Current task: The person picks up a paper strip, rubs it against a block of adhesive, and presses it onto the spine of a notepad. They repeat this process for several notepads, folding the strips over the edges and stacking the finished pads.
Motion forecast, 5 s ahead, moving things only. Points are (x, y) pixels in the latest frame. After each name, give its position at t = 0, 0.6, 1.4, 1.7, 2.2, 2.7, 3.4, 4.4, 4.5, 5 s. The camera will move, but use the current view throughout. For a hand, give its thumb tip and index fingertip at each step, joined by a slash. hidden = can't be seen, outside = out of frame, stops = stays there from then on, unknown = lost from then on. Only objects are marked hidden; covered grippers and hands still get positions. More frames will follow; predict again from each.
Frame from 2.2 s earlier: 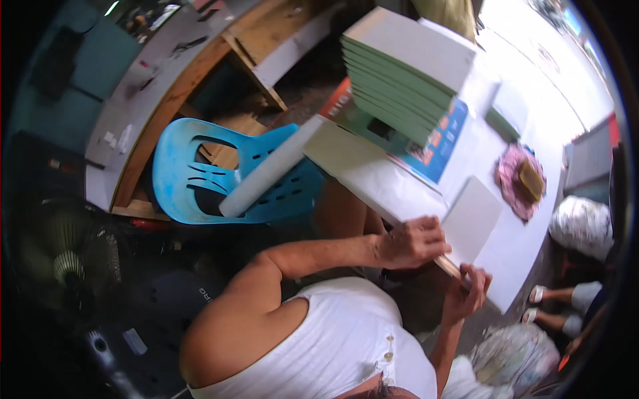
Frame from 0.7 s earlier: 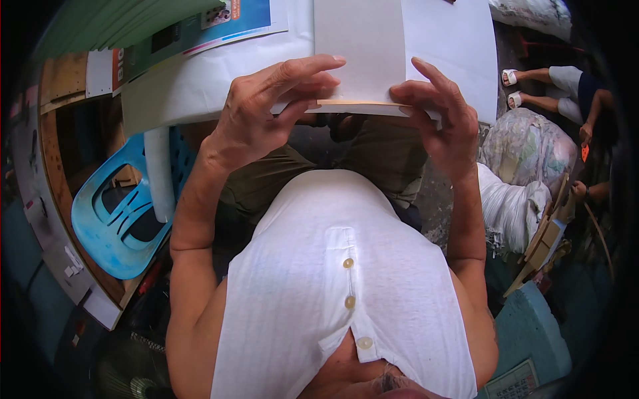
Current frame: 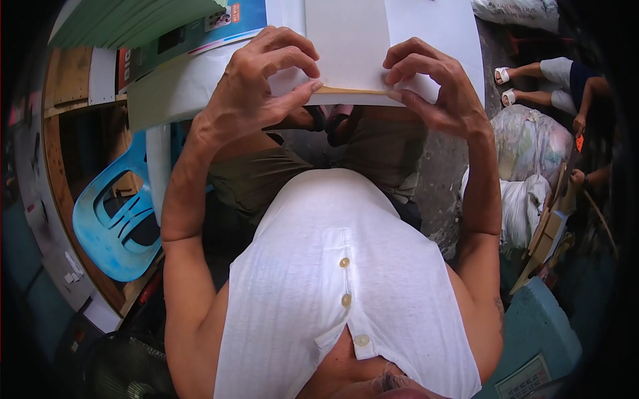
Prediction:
left hand: (309, 84)/(313, 76) (310, 80)/(308, 76) (306, 82)/(306, 80) (289, 62)/(303, 41) (340, 87)/(338, 69) (335, 86)/(334, 76) (334, 82)/(338, 70) (348, 75)/(341, 36) (329, 72)/(322, 35) (313, 72)/(315, 37)
right hand: (396, 89)/(396, 86) (394, 81)/(395, 81) (389, 85)/(394, 79) (414, 55)/(417, 41) (379, 85)/(369, 59) (373, 82)/(358, 57) (368, 78)/(361, 58) (380, 73)/(391, 37) (381, 73)/(393, 36) (385, 72)/(393, 39)

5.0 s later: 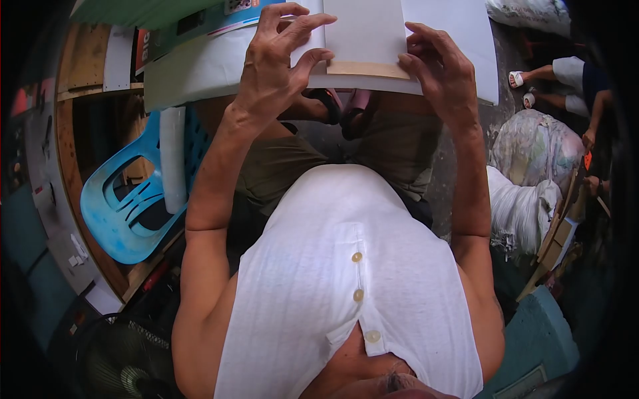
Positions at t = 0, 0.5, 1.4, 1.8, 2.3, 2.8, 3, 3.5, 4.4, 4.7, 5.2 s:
grey-backed notepad: (364, 26) (364, 26) (364, 26) (352, 32) (347, 54) hidden hidden hidden hidden hidden hidden
brown paper strip: (367, 69) (367, 69) (367, 69) (354, 81) hidden hidden hidden hidden hidden hidden hidden
white-covered notepad with green pages: hidden hidden outside outside outside hidden hidden hidden hidden outside (395, 36)
left hand: (331, 55)/(334, 22) (382, 91)/(398, 78) (328, 87)/(350, 69) (346, 105)/(332, 58) (278, 38)/outside unknown
right hand: (402, 59)/(409, 28) (405, 68)/(406, 33) (444, 84)/(442, 55) (398, 91)/(390, 69) (365, 58)/(372, 10) unknown

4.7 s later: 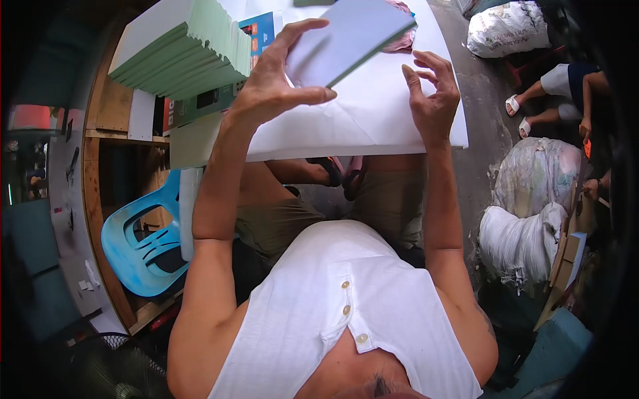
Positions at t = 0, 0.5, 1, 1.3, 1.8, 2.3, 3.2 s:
white-covered notepad with green pages: (351, 40) (363, 106) (357, 116) (354, 112) (344, 102) (345, 103) (334, 103)
brown paper strip: hidden hidden hidden (331, 136) (328, 132) (320, 161) (373, 142)
left hand: (328, 98)/(326, 23) (367, 137)/(379, 94) (349, 118)/(345, 113) (343, 112)/(337, 108) (306, 109)/(304, 109) (305, 107)/(303, 107) (311, 151)/(303, 133)
right hand: (403, 68)/(415, 53) (425, 109)/(433, 98) (402, 137)/(409, 125) (368, 156)/(368, 147) (336, 143)/(332, 122) (332, 182)/(320, 171) (395, 112)/(385, 93)

